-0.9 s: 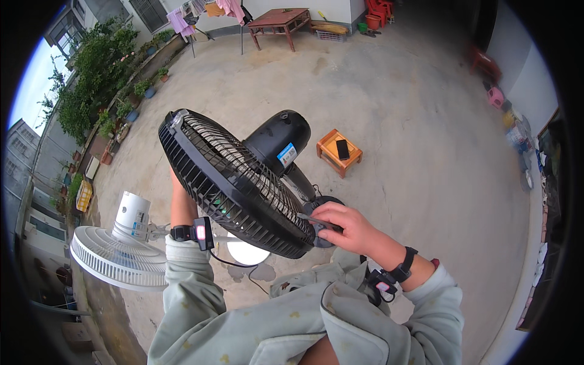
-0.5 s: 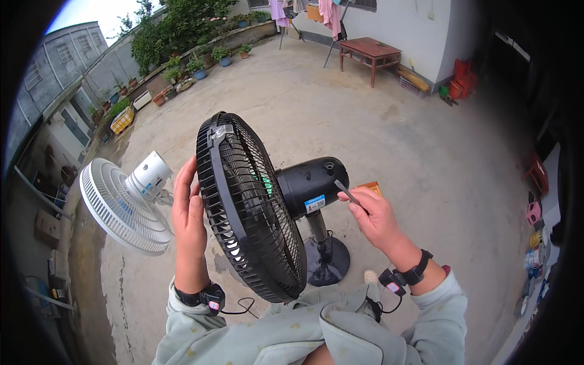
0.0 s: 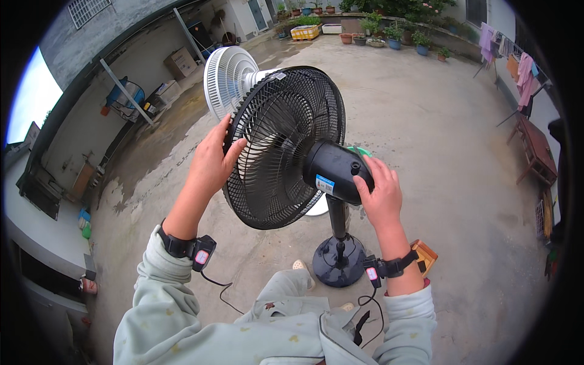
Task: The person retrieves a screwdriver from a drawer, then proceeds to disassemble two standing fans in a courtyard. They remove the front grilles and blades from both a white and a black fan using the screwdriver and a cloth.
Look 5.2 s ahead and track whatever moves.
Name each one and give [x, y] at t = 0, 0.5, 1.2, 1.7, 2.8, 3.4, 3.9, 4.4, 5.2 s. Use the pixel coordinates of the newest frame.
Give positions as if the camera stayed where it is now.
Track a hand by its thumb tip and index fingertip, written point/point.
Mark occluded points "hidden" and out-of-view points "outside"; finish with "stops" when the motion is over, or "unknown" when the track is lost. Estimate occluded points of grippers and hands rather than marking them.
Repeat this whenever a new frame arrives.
black standing fan: [301, 157] [304, 146] [316, 141] [322, 138] [322, 142] [317, 144] [309, 141] [297, 144] [283, 154]
thin grey metal screwdriver: hidden hidden [342, 189] [346, 190] [342, 190] [345, 189] [347, 187] [326, 144] [286, 73]
left hand: [242, 139]/[227, 116] [234, 128]/[230, 114] [265, 86]/[255, 75] [255, 84]/[251, 75] [248, 81]/[243, 71] [223, 90]/[230, 74] [216, 113]/[213, 109] [246, 115]/[238, 109] [255, 108]/[245, 111]
right hand: [356, 178]/[368, 159] [349, 186]/[368, 161] [341, 203]/[352, 167] [346, 198]/[351, 170] [342, 203]/[351, 169] [346, 199]/[352, 169] [343, 200]/[354, 167] [361, 170]/[364, 144] [287, 81]/[278, 73]

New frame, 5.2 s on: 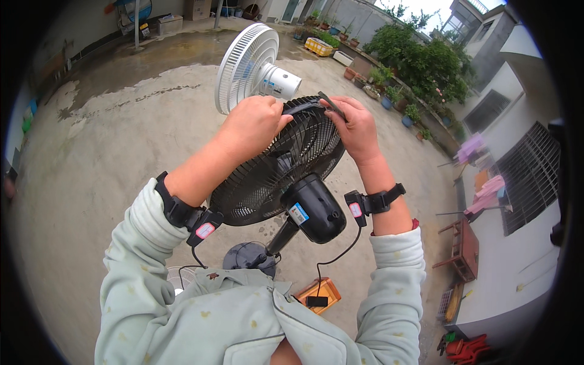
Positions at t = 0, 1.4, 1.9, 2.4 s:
thin grey metal screwdriver: [332, 106] [318, 216] stops
left hand: [288, 119]/[275, 113] [210, 171]/[208, 147] [190, 196]/[191, 166] [193, 198]/[197, 166]
right hand: [328, 113]/[325, 101] [319, 215]/[330, 199] stops

